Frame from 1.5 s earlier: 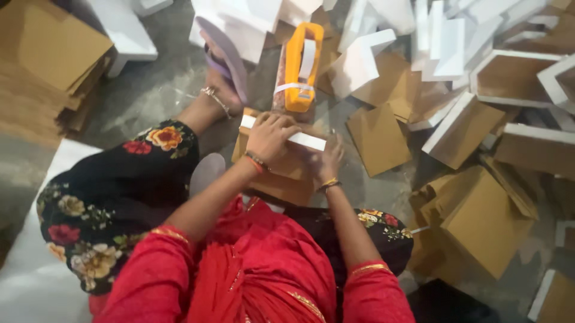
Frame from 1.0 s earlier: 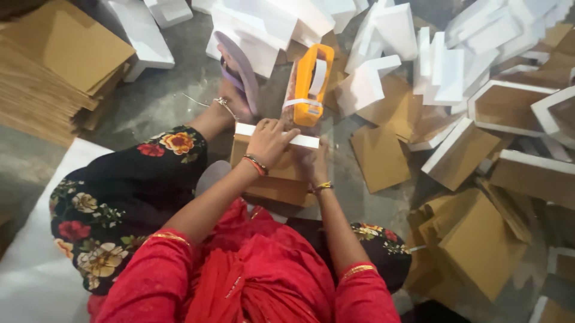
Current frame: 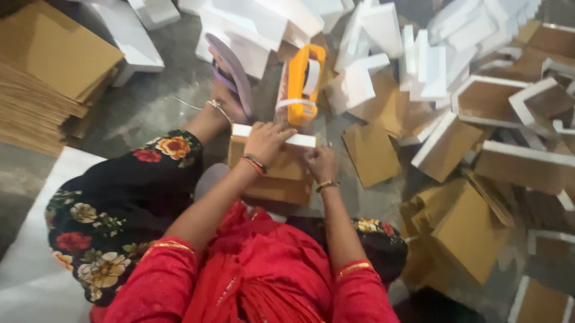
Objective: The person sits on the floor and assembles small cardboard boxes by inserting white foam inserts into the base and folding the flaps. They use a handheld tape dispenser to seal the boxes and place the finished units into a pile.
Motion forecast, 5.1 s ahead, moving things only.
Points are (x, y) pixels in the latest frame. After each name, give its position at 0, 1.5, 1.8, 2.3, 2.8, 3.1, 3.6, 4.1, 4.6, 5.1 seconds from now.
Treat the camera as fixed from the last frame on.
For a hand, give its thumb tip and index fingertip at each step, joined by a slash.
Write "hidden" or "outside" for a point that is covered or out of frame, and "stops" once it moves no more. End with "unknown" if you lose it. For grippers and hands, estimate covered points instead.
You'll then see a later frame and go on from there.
foam corner piece with cardboard lining: (272, 148) (278, 149) (310, 153) (330, 157) (328, 166) (331, 157) (332, 170) (343, 168) (339, 162) (274, 145)
left hand: (284, 143)/(295, 132) (248, 142)/(252, 128) (284, 151)/(285, 134) (302, 150)/(313, 133) (308, 162)/(306, 143) (309, 160)/(307, 141) (303, 160)/(307, 148) (310, 167)/(314, 159) (325, 176)/(320, 135) (307, 150)/(317, 135)
right hand: (307, 150)/(312, 154) (304, 153)/(307, 146) (343, 99)/(343, 96) (325, 129)/(318, 138) (306, 169)/(304, 171) (309, 167)/(306, 174) (314, 148)/(317, 146) (318, 188)/(328, 151) (345, 178)/(361, 168) (351, 151)/(345, 143)

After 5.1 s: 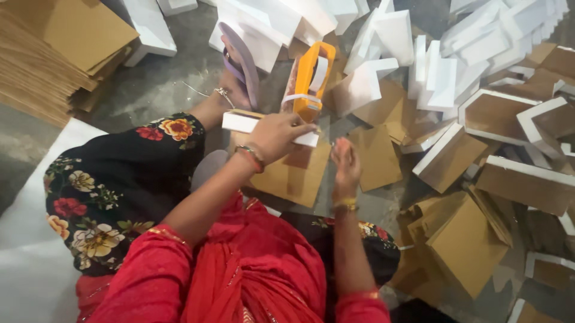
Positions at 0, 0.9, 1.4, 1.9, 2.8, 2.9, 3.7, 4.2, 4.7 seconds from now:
foam corner piece with cardboard lining: (270, 135) (277, 137) (278, 137) (278, 140) (328, 156) (328, 157) (329, 161) (341, 183) (327, 174)
left hand: (302, 142)/(314, 128) (298, 131)/(300, 130) (299, 134)/(303, 130) (299, 144)/(301, 135) (295, 150)/(304, 132) (295, 152)/(302, 133) (305, 160)/(305, 136) (305, 178)/(312, 173) (275, 147)/(282, 143)
right hand: (347, 147)/(343, 138) (315, 146)/(314, 156) (310, 117)/(312, 123) (314, 139)/(308, 135) (305, 160)/(301, 164) (303, 161)/(300, 165) (314, 123)/(318, 122) (324, 165)/(346, 152) (365, 174)/(366, 171)

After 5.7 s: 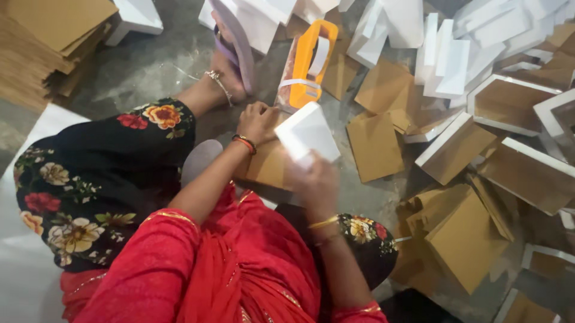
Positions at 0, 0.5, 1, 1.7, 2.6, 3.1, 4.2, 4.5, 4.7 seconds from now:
white L-shaped foam piece: (307, 135) (279, 160) (288, 171) (296, 169) (303, 163) (303, 152) (297, 144) (285, 131) (282, 129)
small brown cardboard sheet: (376, 146) (376, 146) (376, 146) (376, 146) (295, 181) (295, 172) (289, 163) (278, 151) (276, 149)
large brown cardboard sheet: (268, 160) (268, 160) (288, 136) (283, 133) (287, 134) (296, 137) (297, 130) (284, 119) (282, 117)
left hand: (277, 134)/(276, 109) (273, 113)/(275, 106) (276, 135)/(277, 107) (278, 165)/(283, 148) (289, 141)/(293, 145) (284, 167)/(295, 138) (267, 150)/(273, 135) (258, 130)/(257, 115) (266, 128)/(267, 83)
right hand: (302, 165)/(311, 148) (290, 166)/(320, 131) (306, 171)/(312, 153) (314, 160)/(315, 132) (301, 175)/(295, 164) (297, 163)/(293, 159) (306, 162)/(306, 155) (301, 151)/(311, 137) (308, 144)/(307, 132)

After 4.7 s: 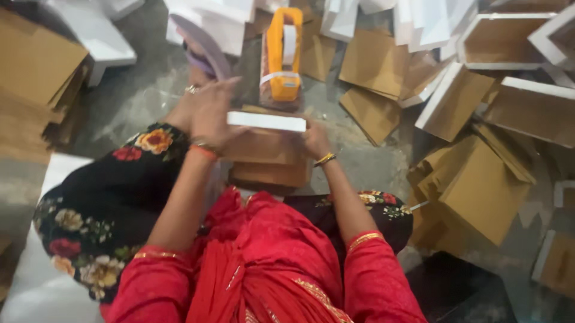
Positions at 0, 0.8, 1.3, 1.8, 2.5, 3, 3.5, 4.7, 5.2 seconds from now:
white L-shaped foam piece: (266, 124) (257, 125) (259, 127) (258, 128) (255, 127) (284, 120) (312, 126) (316, 142) (318, 158)
small brown cardboard sheet: (264, 145) (263, 146) (265, 148) (260, 149) (258, 149) (283, 143) (306, 148) (313, 159) (304, 145)
large brown cardboard sheet: (266, 112) hidden hidden hidden hidden hidden hidden (307, 129) (318, 147)
left hand: (248, 128)/(235, 84) (285, 135)/(283, 115) (277, 133)/(279, 116) (274, 131)/(281, 120) (261, 128)/(272, 117) (250, 131)/(248, 115) (273, 131)/(276, 114) (277, 140)/(286, 129) (284, 151)/(290, 143)
right hand: (298, 132)/(295, 120) (300, 102)/(305, 113) (292, 128)/(298, 119) (300, 121)/(302, 115) (286, 140)/(287, 124) (302, 72)/(310, 68) (290, 135)/(290, 136) (295, 122)/(298, 121) (297, 147)/(300, 130)

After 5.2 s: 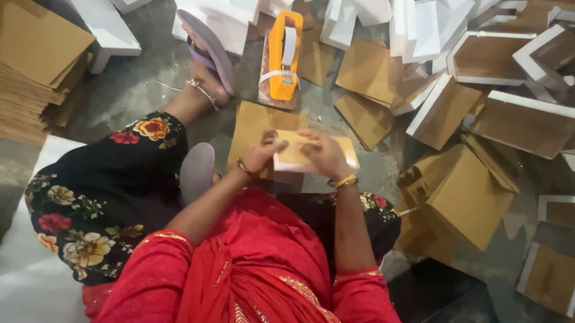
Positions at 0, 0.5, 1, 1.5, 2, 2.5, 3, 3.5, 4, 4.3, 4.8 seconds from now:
white L-shaped foam piece: (314, 160) (305, 112) (254, 113) (259, 114) (260, 115) (265, 119) (298, 118) (310, 124) stops
small brown cardboard sheet: (301, 146) (291, 127) (258, 136) (261, 137) (262, 138) (266, 142) (291, 141) (304, 147) stops
left hand: (280, 152)/(287, 144) (274, 132)/(267, 113) (274, 117)/(273, 101) (271, 117)/(274, 108) (272, 126)/(277, 107) (271, 119)/(279, 109) (266, 124)/(269, 108) (278, 133)/(279, 112) (274, 136)/(279, 116) (275, 137)/(282, 114) (283, 138)/(284, 115)
right hand: (294, 147)/(298, 131) (305, 133)/(330, 105) (295, 72)/(292, 74) (291, 126)/(295, 132) (295, 94)/(294, 94) (299, 110)/(301, 113) (299, 74)/(297, 85) (284, 135)/(285, 136) (294, 95)/(301, 99) (296, 115)/(294, 113) (306, 103)/(317, 109)

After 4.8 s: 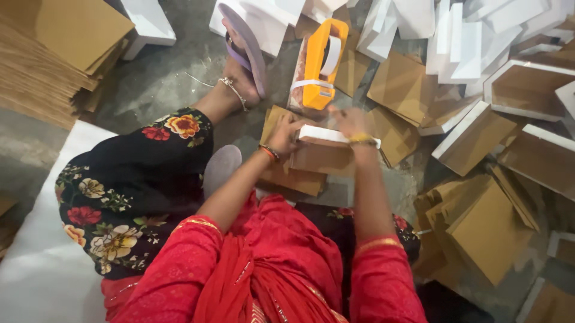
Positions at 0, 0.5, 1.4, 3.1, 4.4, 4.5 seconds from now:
bunch of brown cardboard sheets: hidden hidden outside (319, 103) (376, 148) (376, 148)
left hand: (306, 147)/(310, 124) (299, 136)/(300, 130) (233, 79)/(228, 75) (259, 95)/(260, 94) (304, 154)/(315, 148) (304, 153)/(313, 148)
right hand: (332, 114)/(341, 120) (359, 157)/(371, 140) (373, 129)/(371, 129) (348, 162)/(338, 150) (423, 78)/(450, 59) (425, 56)/(456, 36)

